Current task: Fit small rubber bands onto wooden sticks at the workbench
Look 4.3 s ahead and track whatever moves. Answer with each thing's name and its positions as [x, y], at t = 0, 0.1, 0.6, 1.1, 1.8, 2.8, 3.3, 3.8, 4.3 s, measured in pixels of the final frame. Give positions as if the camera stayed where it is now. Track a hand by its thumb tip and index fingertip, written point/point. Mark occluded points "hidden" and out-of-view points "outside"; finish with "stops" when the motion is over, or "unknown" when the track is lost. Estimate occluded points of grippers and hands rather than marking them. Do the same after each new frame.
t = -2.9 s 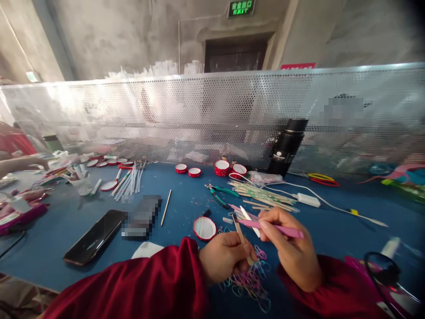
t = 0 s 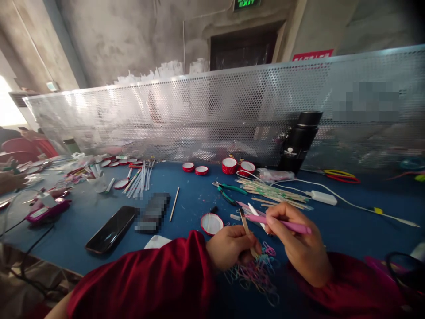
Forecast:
flat wooden stick: [248, 231] [246, 232] [247, 233] [248, 231] [248, 232] [247, 231] [247, 232] [248, 233] [253, 240]
pink pen-shaped tool: [278, 223] [276, 223] [277, 224] [276, 222] [278, 223] [280, 223] [277, 225] [287, 222] [275, 210]
left hand: [258, 237]/[257, 251] [259, 238]/[257, 251] [261, 236]/[258, 252] [262, 236]/[256, 252] [263, 238]/[258, 253] [260, 236]/[258, 252] [258, 237]/[259, 254] [260, 239]/[260, 255] [269, 248]/[266, 262]
right hand: [266, 215]/[270, 225] [266, 214]/[270, 225] [268, 215]/[271, 226] [268, 215]/[272, 226] [272, 216]/[273, 227] [272, 216]/[276, 228] [270, 218]/[274, 228] [277, 214]/[278, 222] [260, 208]/[259, 201]

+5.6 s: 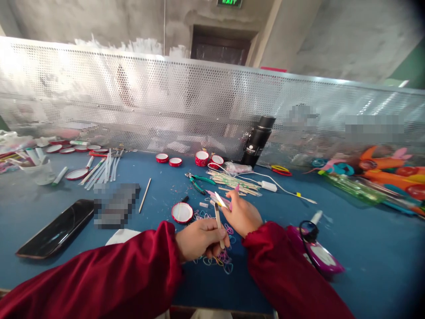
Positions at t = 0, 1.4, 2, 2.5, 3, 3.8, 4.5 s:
flat wooden stick: [219, 225] [221, 219] [214, 216] [216, 215] [217, 212] [215, 208] [213, 215]
left hand: [233, 228]/[227, 245] [229, 222]/[233, 234] [225, 217]/[223, 222] [225, 212]/[228, 223] [226, 212]/[229, 219] [224, 215]/[224, 219] [222, 214]/[223, 220]
right hand: [226, 206]/[228, 196] [229, 203]/[231, 197] [227, 196]/[222, 191] [215, 204]/[220, 195] unknown

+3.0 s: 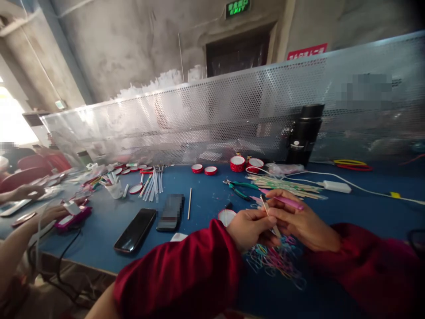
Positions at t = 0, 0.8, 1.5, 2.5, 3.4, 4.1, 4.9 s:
pink pen-shaped tool: hidden hidden [288, 202] [294, 217] [294, 219] [295, 219] [298, 219]
left hand: [282, 216]/[287, 224] [280, 219]/[280, 225] [276, 219]/[279, 225] [277, 215]/[274, 225] stops

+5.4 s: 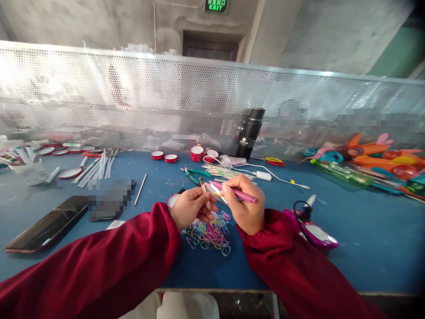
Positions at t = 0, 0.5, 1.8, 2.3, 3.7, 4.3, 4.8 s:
pink pen-shaped tool: [234, 191] [234, 193] [228, 195] [230, 196] [231, 195] [232, 191] [229, 182]
right hand: [224, 188]/[224, 191] [223, 189]/[223, 192] [220, 191]/[220, 194] [221, 191]/[222, 193] [223, 189]/[223, 191] [223, 188]/[223, 191] [217, 186]/[216, 176]

